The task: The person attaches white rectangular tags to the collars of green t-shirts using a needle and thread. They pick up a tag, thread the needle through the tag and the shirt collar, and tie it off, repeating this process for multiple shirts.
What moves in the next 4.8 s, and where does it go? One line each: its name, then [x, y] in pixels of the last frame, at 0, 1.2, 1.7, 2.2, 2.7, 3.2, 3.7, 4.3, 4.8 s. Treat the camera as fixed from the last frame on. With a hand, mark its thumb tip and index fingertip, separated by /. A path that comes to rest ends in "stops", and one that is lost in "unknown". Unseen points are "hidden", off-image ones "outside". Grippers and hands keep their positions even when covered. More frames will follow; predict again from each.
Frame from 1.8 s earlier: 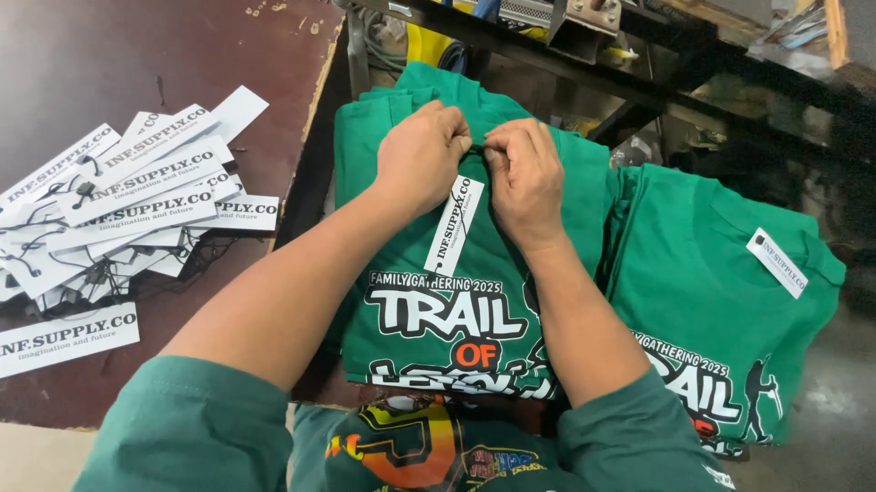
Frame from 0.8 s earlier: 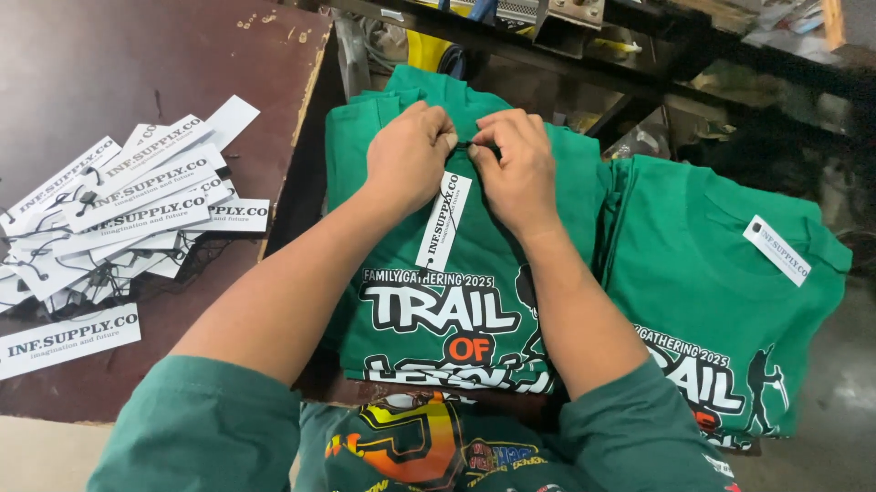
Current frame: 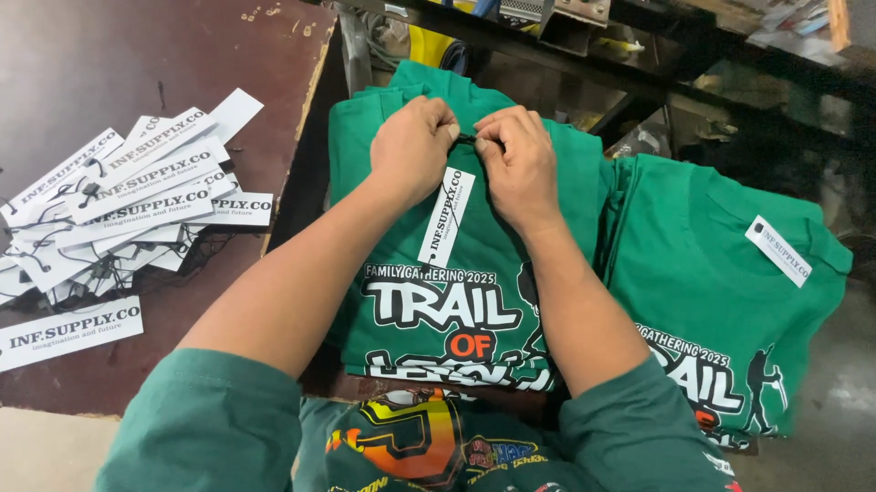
right hand: [478, 137]/[482, 145] [491, 148]/[494, 135] [484, 142]/[491, 149] [485, 141]/[493, 149] [486, 138]/[495, 148] [474, 148]/[484, 145] [485, 145]/[489, 139] [490, 141]/[496, 146] [500, 144]/[497, 145]

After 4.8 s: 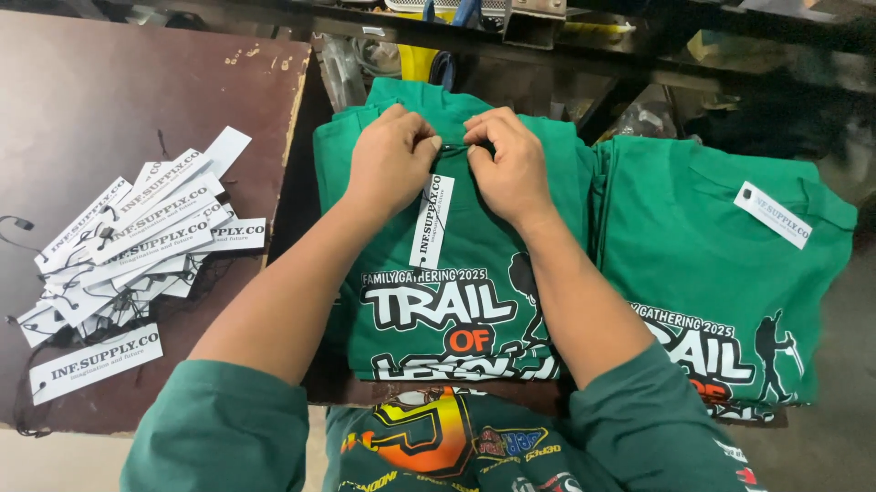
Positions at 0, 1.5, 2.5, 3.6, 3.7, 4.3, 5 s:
white tag with black string: [433, 221] [421, 230] [450, 171] [435, 179] stops
left hand: [437, 141]/[426, 143] [441, 146]/[431, 150] [429, 130]/[433, 132] [556, 361]/[559, 301] [536, 354]/[552, 311] [524, 314]/[518, 311] [537, 353]/[536, 342]
right hand: [473, 145]/[469, 146] [460, 145]/[455, 146] [598, 137]/[588, 140] [634, 164]/[626, 171] [632, 167]/[624, 174] [614, 201]/[605, 193] [640, 246]/[576, 207]

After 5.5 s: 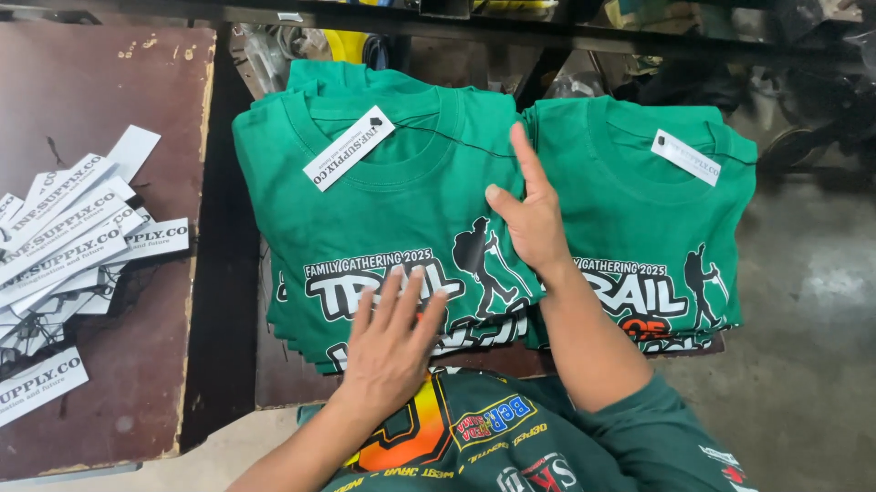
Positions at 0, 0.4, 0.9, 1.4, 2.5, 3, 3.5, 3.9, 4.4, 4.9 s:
green printed t-shirt: [390, 216] [396, 221] [400, 220] [570, 146] [649, 207] [649, 214] [613, 200] stops
white tag with black string: [349, 148] [349, 148] [349, 148] [539, 92] [646, 146] [635, 161] stops
left hand: [420, 326]/[443, 291] [352, 337]/[375, 313] [388, 339]/[394, 309] [571, 267]/[566, 240] [585, 86]/[577, 91] [634, 185]/[637, 107] [640, 179]/[607, 106] [640, 336]/[651, 262] [524, 280]/[519, 199] outside
right hand: [491, 188]/[517, 132] [503, 199]/[526, 154] [499, 199]/[516, 154] [682, 70]/[710, 30] [751, 202]/[783, 161] [792, 161]/[833, 119] [678, 168]/[686, 124] [678, 169]/[689, 127] [630, 131]/[645, 66] [269, 203]/[237, 166]

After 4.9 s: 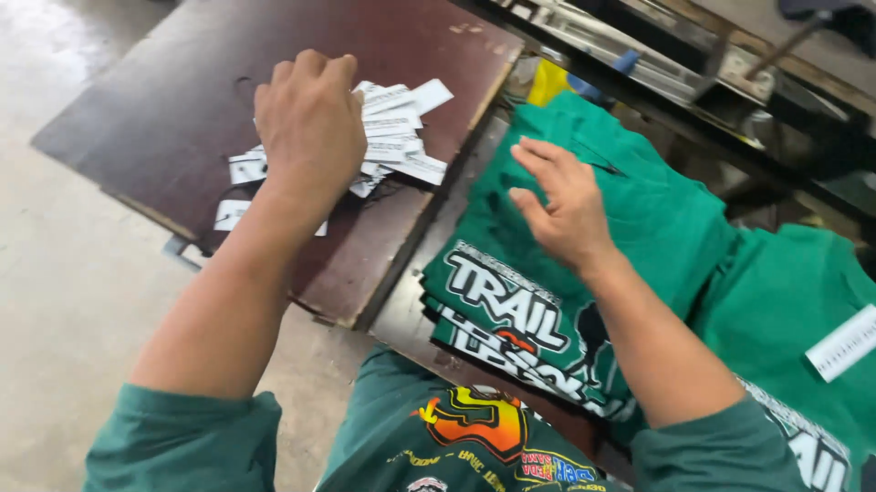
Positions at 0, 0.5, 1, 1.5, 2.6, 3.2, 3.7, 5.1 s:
white tag with black string: [383, 101] [367, 99] [363, 91] [339, 35] outside [585, 185] [566, 195] [581, 197]
left hand: [351, 94]/[350, 79] [335, 91]/[323, 98] [323, 101]/[322, 104] [285, 62]/[293, 68] outside [548, 201]/[546, 176] [589, 270]/[596, 225] [601, 148]/[600, 150]
right hand: [514, 191]/[514, 153] [427, 122]/[426, 100] [433, 136]/[426, 117] [451, 134]/[431, 114] [498, 149]/[476, 92] [659, 300]/[653, 285] [618, 270]/[618, 252] [614, 175]/[621, 166]

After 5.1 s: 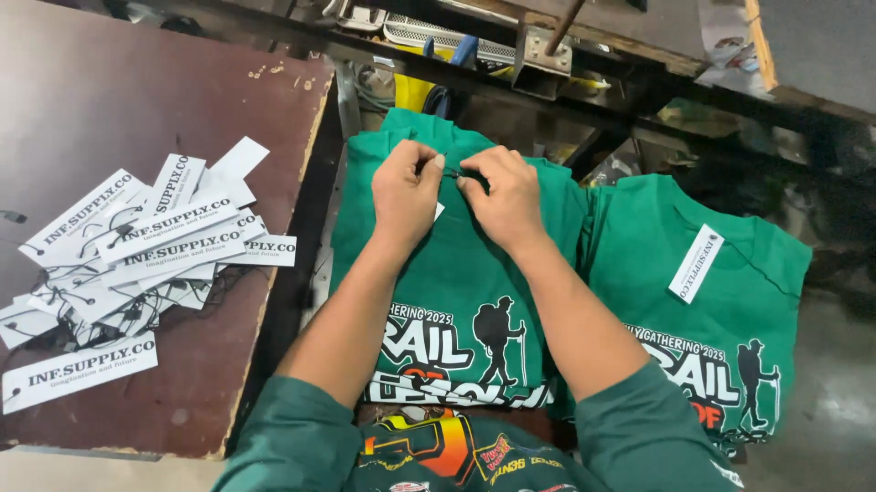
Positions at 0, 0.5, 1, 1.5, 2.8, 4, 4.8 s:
white tag with black string: [437, 212] [436, 212] [436, 212] [436, 212] [420, 228] [416, 236] [416, 236]
left hand: [436, 159]/[436, 162] [449, 176]/[444, 179] [445, 170]/[439, 175] [440, 170]/[439, 173] [439, 162]/[437, 166] [445, 167]/[442, 169] [444, 168]/[443, 170]

